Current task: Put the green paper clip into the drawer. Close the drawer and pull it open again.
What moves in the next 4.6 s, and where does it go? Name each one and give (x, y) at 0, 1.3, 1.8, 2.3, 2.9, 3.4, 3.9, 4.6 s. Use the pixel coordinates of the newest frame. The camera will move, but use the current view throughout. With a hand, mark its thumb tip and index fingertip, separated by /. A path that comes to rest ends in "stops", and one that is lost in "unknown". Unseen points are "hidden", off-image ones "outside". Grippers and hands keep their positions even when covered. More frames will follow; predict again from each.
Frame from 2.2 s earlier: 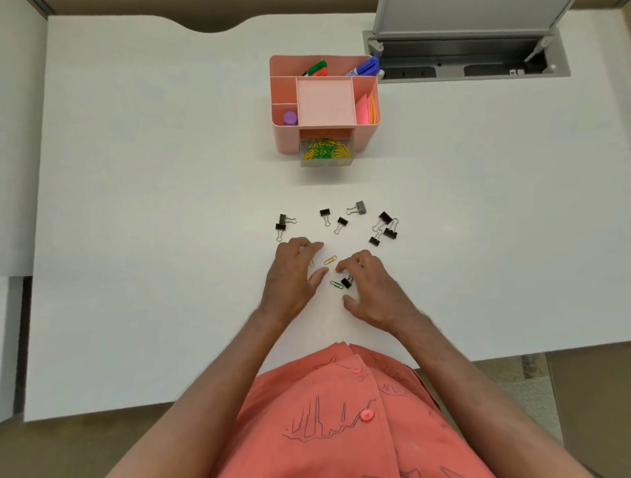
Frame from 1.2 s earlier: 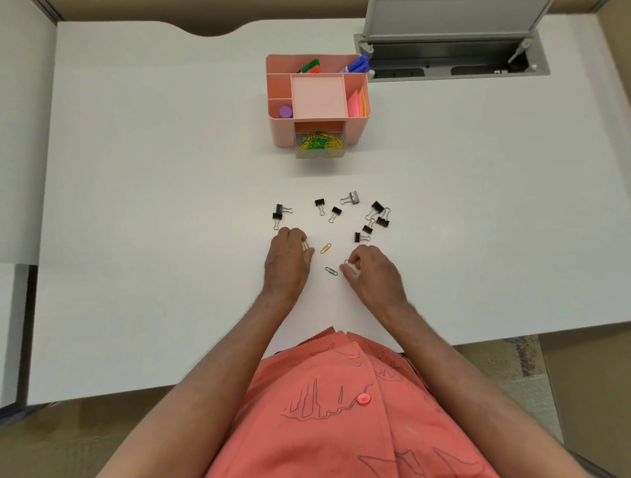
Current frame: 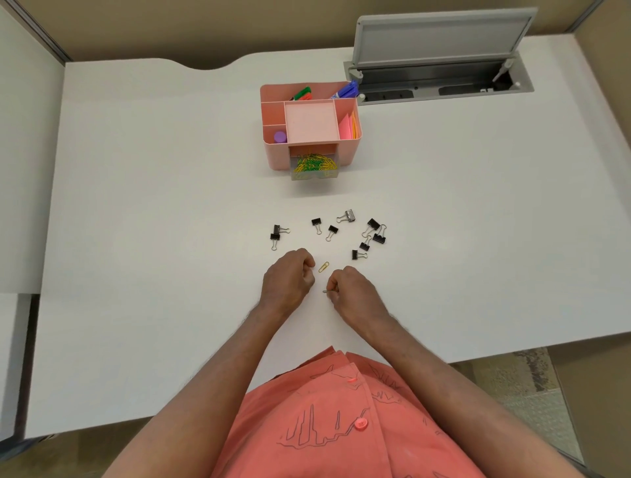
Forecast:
clear drawer of colored paper clips: (314, 166) (314, 166) (314, 166) (314, 166) (314, 166) (313, 151) stops
clear plastic drawer: hidden hidden hidden hidden hidden (301, 156) (310, 155) (311, 169)
green paper clip: (326, 292) hidden (328, 256) hidden hidden hidden hidden hidden
left hand: (304, 270)/(310, 266) (308, 266)/(307, 258) (324, 238)/(327, 231) (274, 140)/(264, 145) (276, 137)/(264, 131) (276, 137)/(265, 126) stops
right hand: (333, 291)/(330, 289) (327, 265)/(322, 265) (326, 241)/(315, 233) (328, 156)/(313, 149) (329, 180)/(330, 173) (331, 144)/(316, 149) (311, 184)/(315, 153) (321, 201)/(317, 174)

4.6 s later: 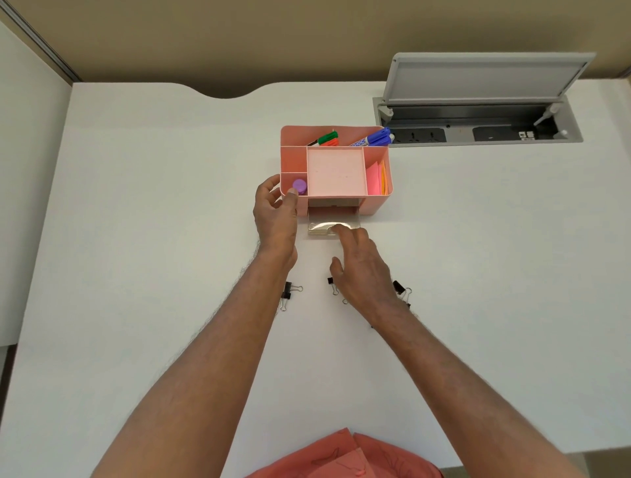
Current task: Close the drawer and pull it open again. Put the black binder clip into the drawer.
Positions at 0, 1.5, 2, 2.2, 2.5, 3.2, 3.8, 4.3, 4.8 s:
black binder clip: hidden (379, 327) (388, 331) (389, 324) (373, 267) (333, 228) (338, 218) stops
black binder clip: (289, 287) hidden (311, 284) (327, 237) hidden hidden (343, 231) stops
black binder clip: (286, 296) hidden (298, 282) (315, 234) hidden hidden (333, 231) stops
black binder clip: (331, 282) (331, 282) (331, 282) (331, 282) (331, 282) (331, 282) (321, 280) (334, 275) (347, 270)
black binder clip: (351, 293) (351, 293) (351, 293) (351, 293) (351, 293) (351, 293) (363, 307) (374, 319) (382, 267)
gray binder clip: (370, 277) (370, 277) (370, 277) (370, 277) (370, 277) (370, 277) (370, 277) (371, 275) (357, 271)
left hand: (294, 189)/(283, 177) (286, 314)/(294, 309) (305, 286)/(312, 277) (319, 236)/(333, 230) (328, 231)/(342, 221) (335, 292)/(337, 265) (324, 281)/(330, 275) (370, 280)/(369, 265) (352, 281)/(354, 269)
right hand: (340, 261)/(338, 230) (382, 331)/(380, 321) (391, 341)/(379, 334) (386, 330)/(373, 325) (373, 273)/(359, 266) (355, 224)/(339, 219) (349, 307)/(346, 301) (382, 331)/(367, 319) (385, 266)/(374, 258)

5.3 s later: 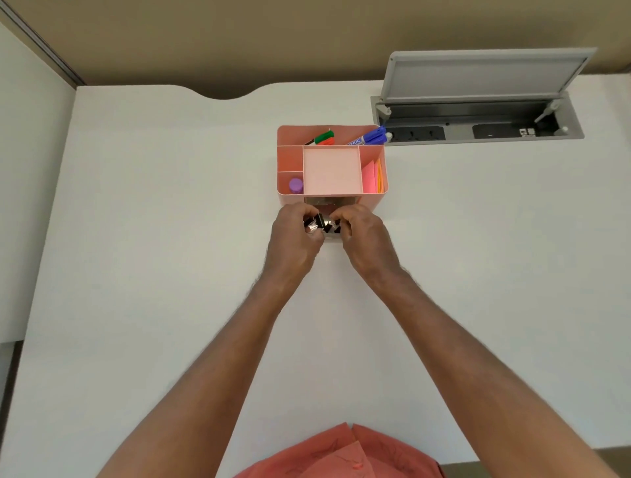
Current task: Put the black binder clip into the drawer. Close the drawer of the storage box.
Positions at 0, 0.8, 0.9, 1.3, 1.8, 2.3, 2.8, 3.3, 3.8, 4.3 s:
clear plastic drawer: (327, 228) (327, 228) (327, 228) (327, 228) (327, 228) (327, 228) (327, 228) (327, 228) (331, 209) (331, 209)
black binder clip: (394, 286) (394, 286) (394, 286) (394, 292) (351, 272) (339, 212) (327, 209) hidden hidden hidden
black binder clip: (400, 302) (400, 302) (400, 302) (403, 303) (363, 272) (348, 214) (330, 213) hidden hidden hidden
left hand: (315, 233)/(318, 217) (379, 284)/(385, 259) (384, 297)/(397, 268) (385, 293)/(390, 288) (361, 276)/(364, 266) (291, 201)/(282, 197) (288, 194)/(280, 181) (290, 196)/(281, 178) (289, 195)/(280, 176) (289, 190)/(278, 175)
right hand: (347, 225)/(333, 217) (402, 301)/(408, 280) (392, 310)/(405, 282) (396, 307)/(396, 293) (367, 281)/(361, 267) (349, 222)/(336, 211) (344, 223)/(328, 216) (350, 250)/(337, 247) (349, 213)/(333, 212) (346, 216)/(335, 211)

